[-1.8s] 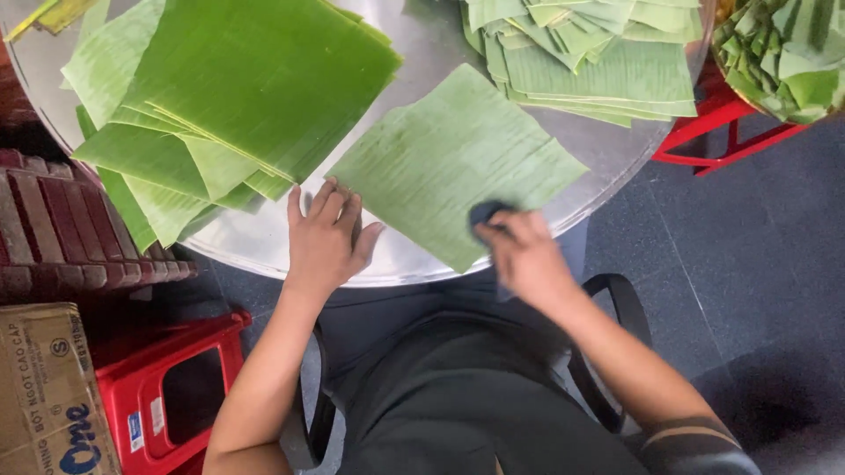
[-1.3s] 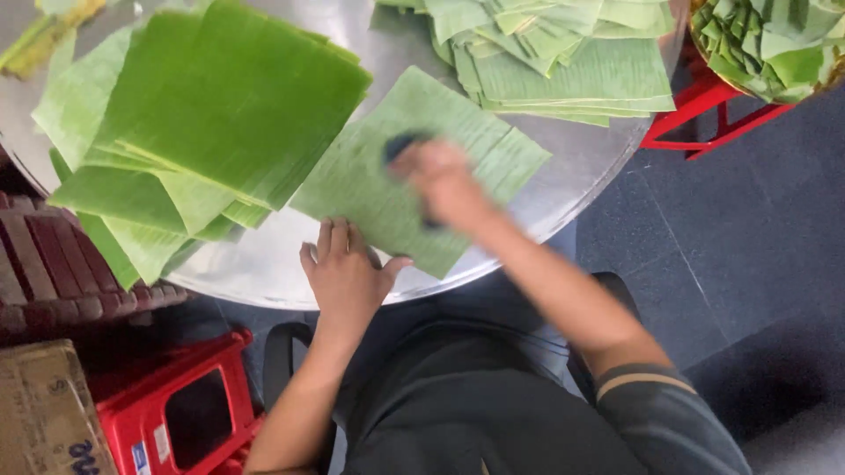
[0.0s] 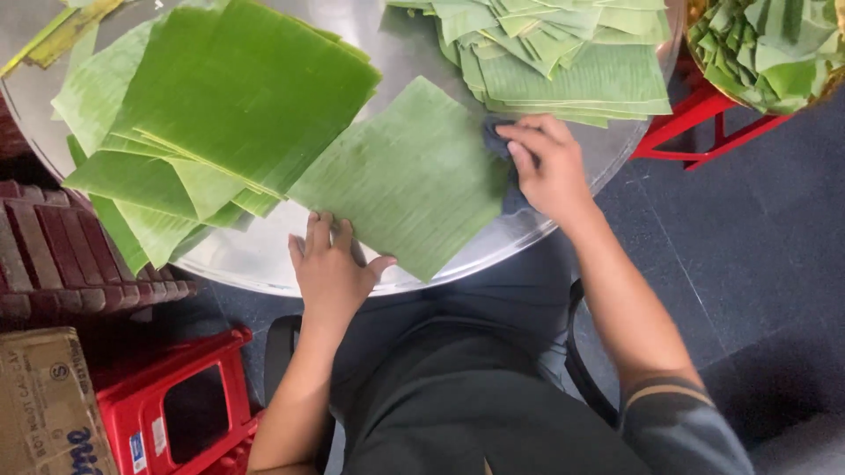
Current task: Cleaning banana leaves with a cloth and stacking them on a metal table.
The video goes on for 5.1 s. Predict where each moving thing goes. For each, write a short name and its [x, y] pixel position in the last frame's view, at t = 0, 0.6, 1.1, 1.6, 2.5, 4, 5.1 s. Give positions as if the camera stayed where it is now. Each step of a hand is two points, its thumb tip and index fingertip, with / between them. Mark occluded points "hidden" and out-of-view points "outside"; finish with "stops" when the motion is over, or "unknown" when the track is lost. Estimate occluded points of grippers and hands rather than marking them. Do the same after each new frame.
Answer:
dark blue cloth: [503, 148] [393, 176] [405, 142] [364, 151] [400, 195] [346, 182] [453, 211]
square banana leaf piece: [407, 178] [407, 178] [407, 178] [407, 178] [407, 178] [426, 191] [420, 191]
left hand: [389, 263]/[346, 221] [391, 257]/[324, 205] [392, 263]/[323, 206] [389, 268]/[317, 215] [387, 266]/[314, 213] [323, 228]/[321, 221] [344, 228]/[327, 209]
right hand: [513, 143]/[498, 130] [350, 217]/[345, 186] [404, 156]/[384, 147] [356, 159]/[337, 149] [405, 208]/[389, 192] [324, 204]/[304, 188] [460, 223]/[454, 171]

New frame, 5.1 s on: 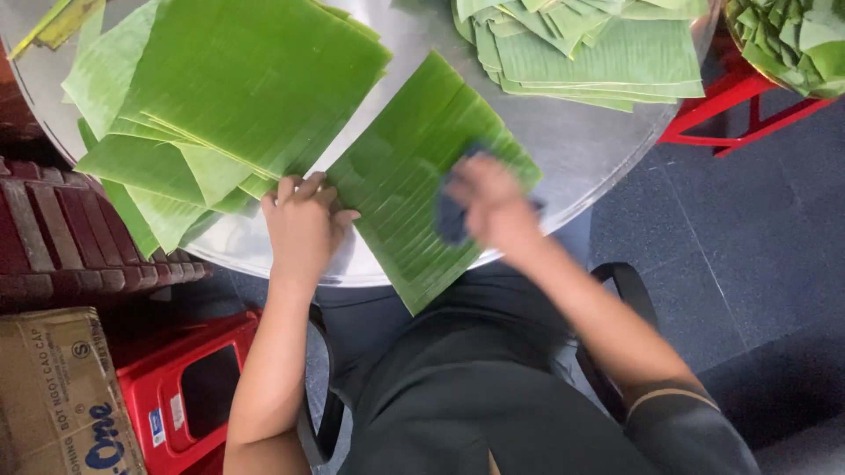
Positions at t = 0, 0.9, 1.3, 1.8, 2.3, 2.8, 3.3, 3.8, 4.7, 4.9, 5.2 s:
dark blue cloth: [465, 201] [559, 191] [557, 185] [557, 187] [591, 200] [389, 187] [376, 164] [435, 207] [509, 242] [476, 218] [399, 158]
square banana leaf piece: [430, 179] [359, 142] [269, 73] [260, 91] stops
wide banana leaf piece: hidden outside outside outside [517, 71] [475, 203] [445, 166] stops
left hand: [352, 217]/[335, 197] [270, 148]/[242, 126] [342, 27]/[334, 18] outside [395, 175]/[404, 181] [339, 224]/[332, 200] [326, 211]/[329, 191] [332, 206]/[334, 180] [374, 189]/[329, 153] [379, 199]/[336, 163] [372, 209]/[340, 175]
right hand: [472, 213]/[466, 159] [570, 193]/[554, 186] [569, 188]/[553, 178] [572, 187]/[558, 177] [621, 206]/[612, 208] [348, 203]/[339, 190] [334, 181]/[329, 185] [405, 239]/[420, 245] [480, 259]/[460, 263] [471, 221]/[450, 228] [347, 172]/[328, 149]

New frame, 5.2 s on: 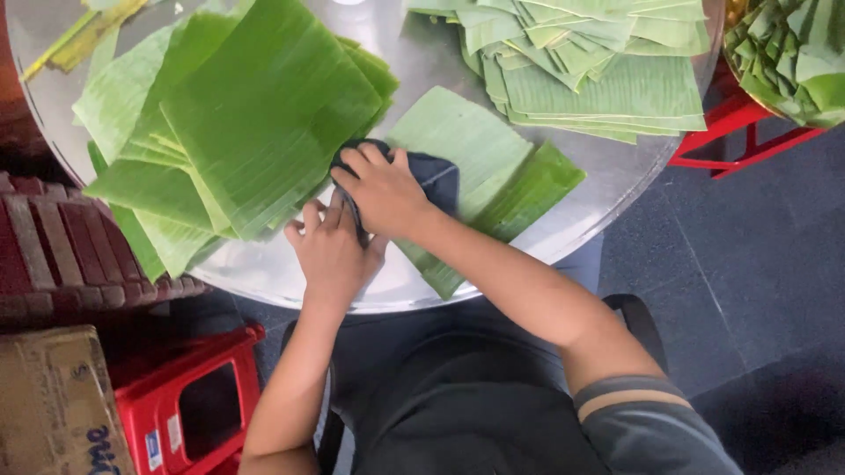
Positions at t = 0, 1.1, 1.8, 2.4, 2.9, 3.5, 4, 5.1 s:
dark blue cloth: [407, 182] [472, 130] [405, 198] stops
white plastic cup with handle: outside outside outside outside [425, 101] [480, 134] [471, 137] [428, 202]
left hand: [381, 234]/[350, 200] [389, 240]/[350, 202] [356, 248]/[343, 201] [356, 258]/[341, 200] [353, 247]/[343, 200] [350, 249]/[346, 208] [350, 250]/[344, 205] [349, 248]/[348, 226]
right hand: [357, 197]/[338, 175] [457, 123]/[442, 99] [423, 71]/[410, 27] outside [469, 95]/[468, 117] [510, 139]/[511, 152] [500, 139]/[501, 154] [450, 201]/[459, 212]

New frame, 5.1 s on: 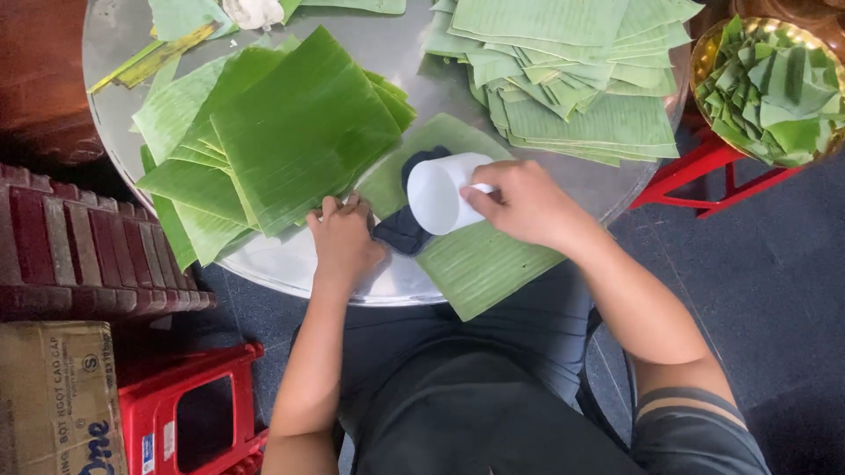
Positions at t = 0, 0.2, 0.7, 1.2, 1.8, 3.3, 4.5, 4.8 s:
dark blue cloth: [415, 205] [415, 205] [415, 205] [415, 205] [387, 168] [388, 173] [561, 195] [454, 240]
white plastic cup with handle: [449, 193] [445, 195] [480, 129] [422, 37] [426, 61] stops
left hand: [369, 247]/[369, 228] [371, 246]/[368, 223] [366, 245]/[369, 223] [364, 244]/[362, 236] [388, 239]/[368, 205] [388, 236]/[360, 190] [393, 229]/[362, 189] [392, 229]/[362, 188]
right hand: [467, 193]/[473, 205] [464, 193]/[472, 204] [520, 128]/[520, 145] [436, 67]/[441, 72] [409, 199]/[384, 169] [392, 192]/[383, 172] [555, 213]/[560, 193] [458, 264]/[450, 235]

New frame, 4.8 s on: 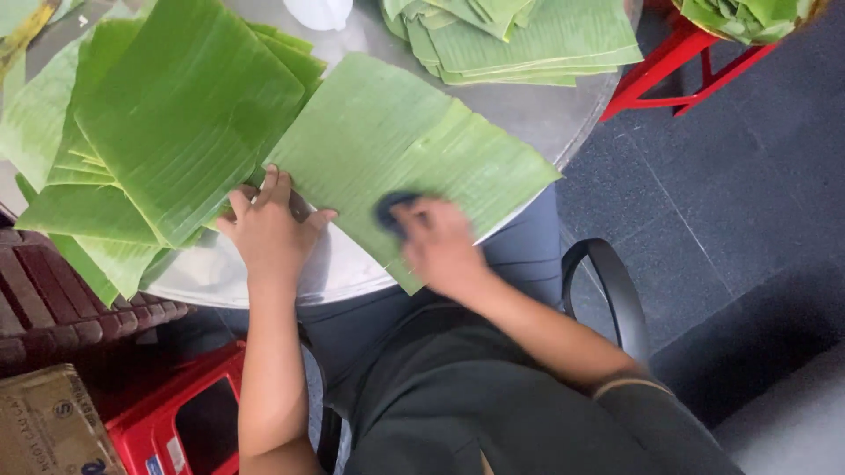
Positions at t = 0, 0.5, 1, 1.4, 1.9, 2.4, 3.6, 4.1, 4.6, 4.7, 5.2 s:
dark blue cloth: [401, 214] [632, 160] [648, 163] [555, 131] [376, 50] [376, 145] [582, 211] [581, 215] [578, 213] [576, 211] [591, 210]
wide banana leaf piece: [403, 169] [402, 175] [411, 220] [382, 186] [375, 186] [375, 186] [376, 175] [133, 117] stops
left hand: [331, 215]/[284, 175] [410, 279]/[414, 256] [294, 157]/[259, 239] [294, 198]/[239, 167] [304, 227]/[305, 210] [305, 229]/[303, 207] [362, 275]/[368, 270] [11, 157]/outside outside outside outside
right hand: [412, 238]/[396, 209] [659, 157]/[659, 141] [688, 154]/[660, 132] [566, 120]/[567, 98] [382, 79]/[372, 52] [365, 177]/[363, 156] [578, 216]/[588, 193] [585, 213]/[594, 194] [584, 216]/[590, 195] [583, 215]/[589, 196] [595, 213]/[597, 194]

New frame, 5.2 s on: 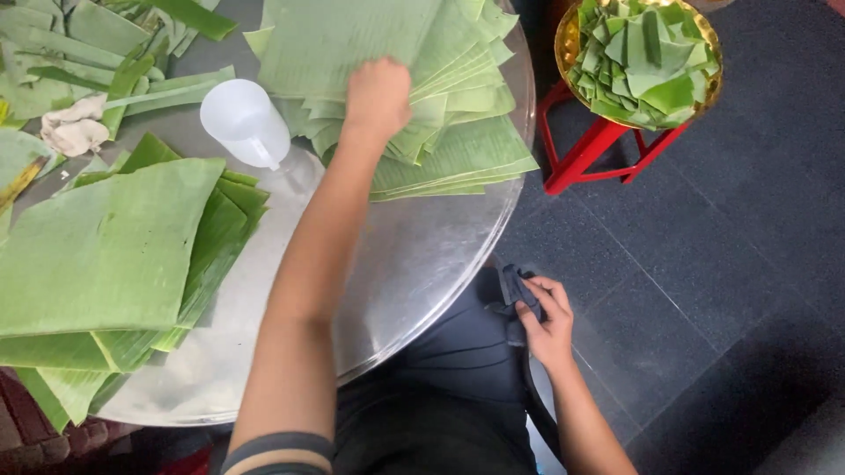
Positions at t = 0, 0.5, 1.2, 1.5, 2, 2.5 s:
dark blue cloth: [518, 298] [513, 310] [258, 279] [289, 317] [293, 287] [339, 186]
ribbed banana leaf piece: [346, 42] [361, 302] [279, 318] [232, 321] stops
left hand: [394, 102]/[392, 96] [345, 390]/[341, 389] [253, 324]/[238, 301] [236, 319]/[233, 297] [288, 338]/[245, 306] [281, 338]/[240, 311]
right hand: [522, 300]/[522, 283] [514, 303]/[513, 283] [259, 296]/[234, 278] [302, 338]/[269, 327] [307, 303]/[276, 283] [347, 213]/[330, 190]

